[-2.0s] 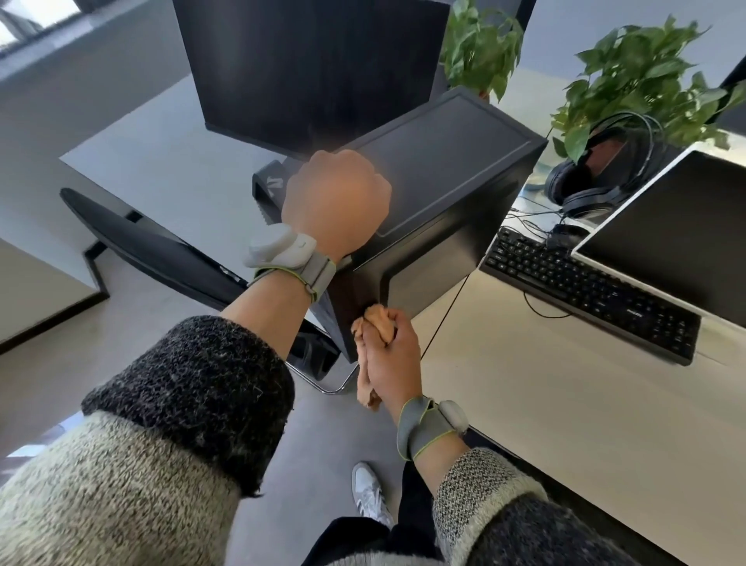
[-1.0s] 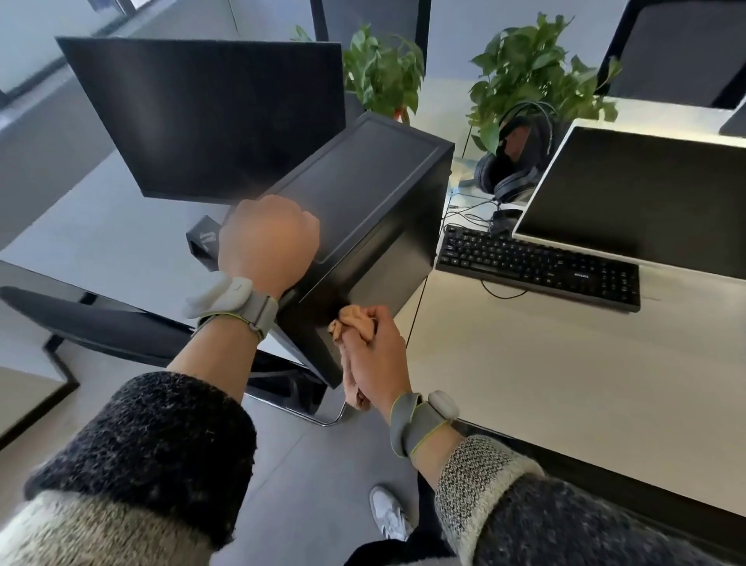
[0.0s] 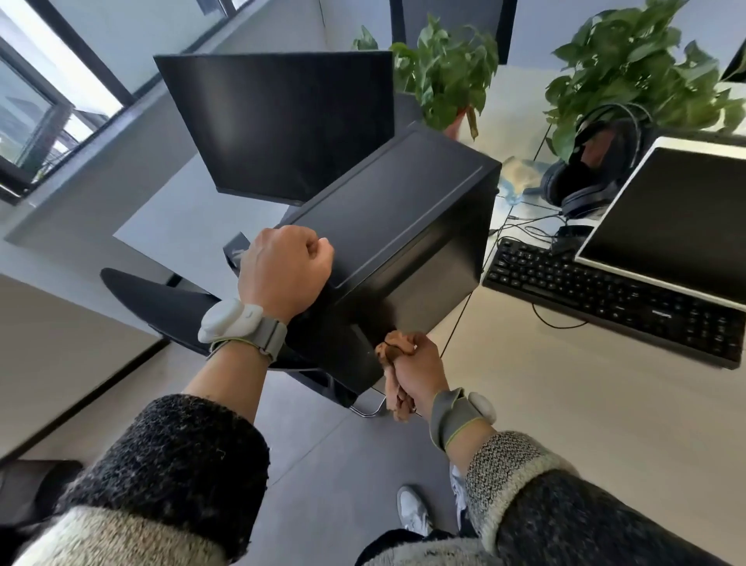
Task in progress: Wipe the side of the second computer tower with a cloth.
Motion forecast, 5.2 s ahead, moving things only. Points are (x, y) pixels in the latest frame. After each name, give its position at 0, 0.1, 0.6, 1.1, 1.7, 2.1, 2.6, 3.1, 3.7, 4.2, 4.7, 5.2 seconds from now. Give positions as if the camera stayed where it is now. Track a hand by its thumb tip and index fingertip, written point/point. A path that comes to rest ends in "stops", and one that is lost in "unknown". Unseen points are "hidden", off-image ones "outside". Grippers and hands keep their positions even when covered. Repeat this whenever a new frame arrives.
orange-brown cloth: (393, 366) (390, 357) (401, 339) (397, 321) (412, 329) (418, 325) (428, 322) (436, 307) (445, 291) (455, 291) (456, 288) (466, 292)
right hand: (389, 348)/(382, 344) (389, 337)/(383, 334) (403, 321)/(400, 319) (403, 305)/(405, 305) (421, 306)/(417, 304) (425, 305)/(423, 301) (432, 298)/(430, 295) (443, 278)/(442, 281) (448, 271)/(460, 266) (462, 257)/(458, 264) (449, 272)/(461, 263) (462, 270)/(469, 268)

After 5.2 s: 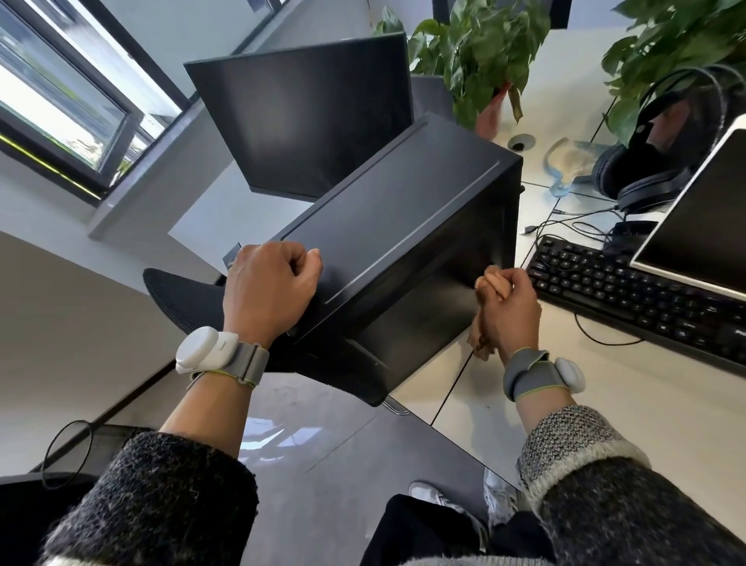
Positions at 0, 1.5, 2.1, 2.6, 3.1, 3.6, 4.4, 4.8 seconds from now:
orange-brown cloth: (485, 303) (511, 273) (513, 251) (510, 280) (504, 303) (494, 317) (494, 306) (490, 305)
right hand: (481, 279)/(490, 277) (519, 248)/(518, 248) (521, 228)/(519, 224) (516, 260)/(511, 256) (508, 276)/(502, 275) (499, 291)/(494, 292) (503, 284)/(503, 285) (496, 290)/(493, 284)

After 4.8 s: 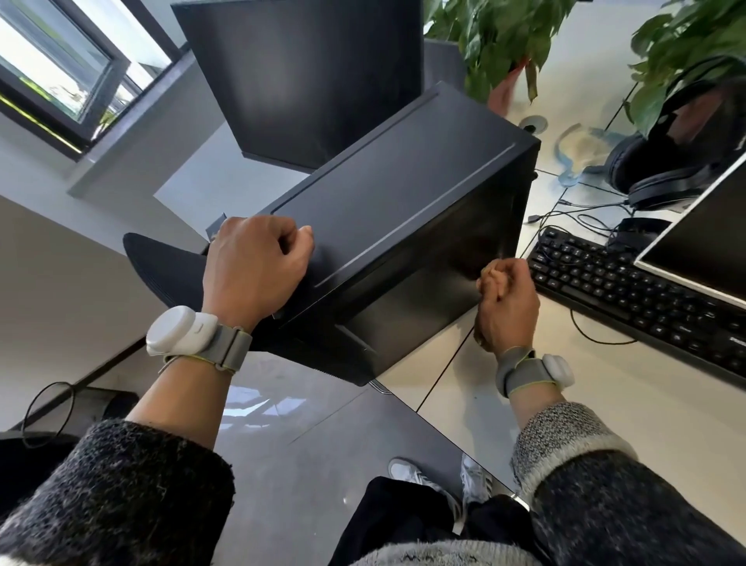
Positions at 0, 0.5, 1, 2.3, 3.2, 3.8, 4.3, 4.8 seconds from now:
orange-brown cloth: (487, 296) (479, 309) (483, 293) (473, 292) (468, 291) (456, 332) (464, 318) (454, 312)
right hand: (494, 282)/(493, 275) (485, 297)/(481, 292) (486, 284)/(483, 279) (474, 282)/(471, 278) (468, 282)/(467, 277) (453, 311)/(453, 310) (463, 299)/(461, 296) (455, 293)/(457, 289)

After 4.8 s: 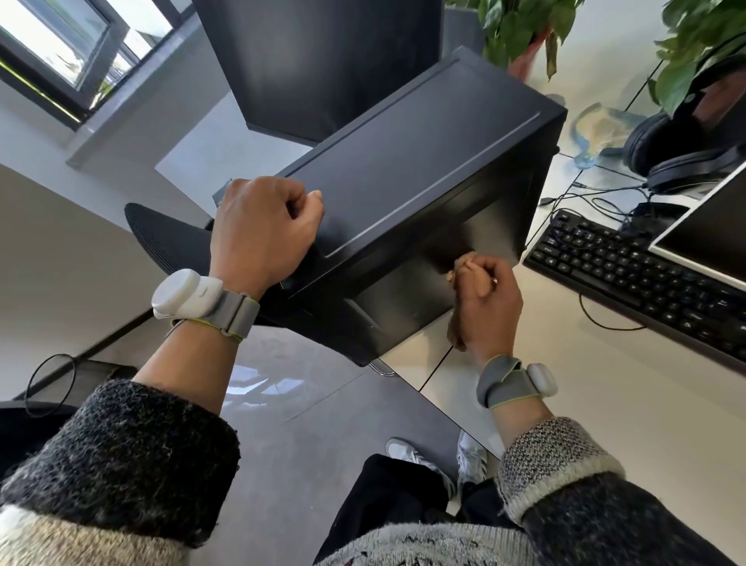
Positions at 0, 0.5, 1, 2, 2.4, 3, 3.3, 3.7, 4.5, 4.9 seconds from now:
orange-brown cloth: (464, 292) (448, 297) (447, 321) (425, 308) (427, 317) (414, 318) (412, 319) (393, 325) (378, 337) (370, 343)
right hand: (466, 273)/(469, 268) (449, 280)/(453, 275) (448, 299)/(443, 298) (424, 298)/(423, 294) (426, 307)/(421, 304) (411, 310)/(406, 307) (409, 311)/(406, 310) (390, 314)/(392, 311) (374, 328)/(373, 328) (361, 329)/(361, 332)

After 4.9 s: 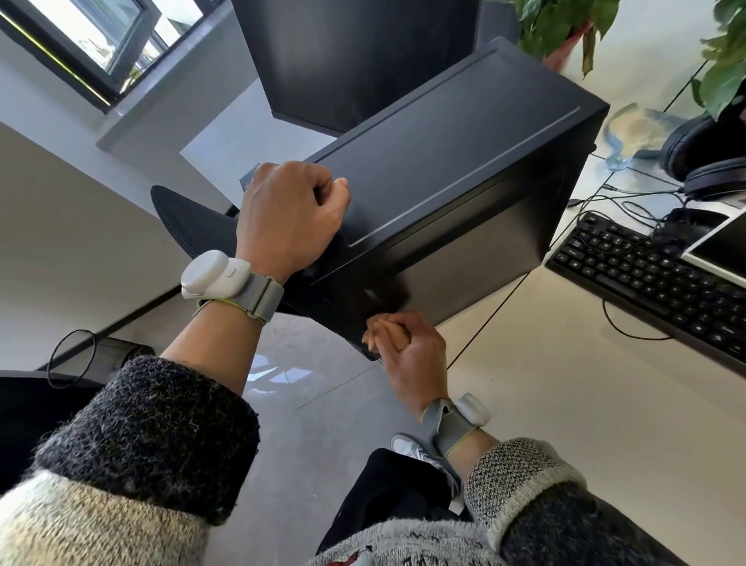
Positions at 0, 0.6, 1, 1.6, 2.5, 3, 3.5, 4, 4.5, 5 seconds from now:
orange-brown cloth: (386, 335) (393, 366) (384, 361) (385, 349) (385, 377) (385, 377) (389, 371) (397, 365) (396, 360) (405, 353)
right hand: (378, 321)/(378, 324) (397, 334)/(389, 343) (390, 337)/(386, 345) (385, 337)/(381, 340) (382, 348)/(383, 351) (385, 354)/(380, 355) (385, 345)/(385, 353) (395, 342)/(396, 353) (399, 338)/(400, 345) (407, 340)/(415, 334)

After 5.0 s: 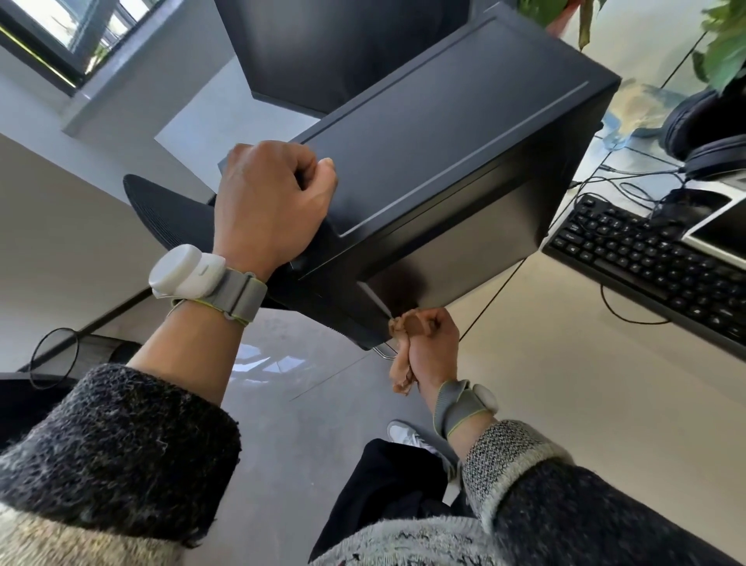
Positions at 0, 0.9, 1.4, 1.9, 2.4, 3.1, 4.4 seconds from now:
orange-brown cloth: (402, 347) (415, 343) (424, 340) (439, 332) (446, 318) (458, 318) (471, 311)
right hand: (403, 333)/(411, 327) (418, 323)/(424, 319) (434, 317)/(435, 313) (448, 310)/(449, 306) (459, 294)/(460, 292) (469, 297)/(467, 299) (486, 286)/(484, 285)

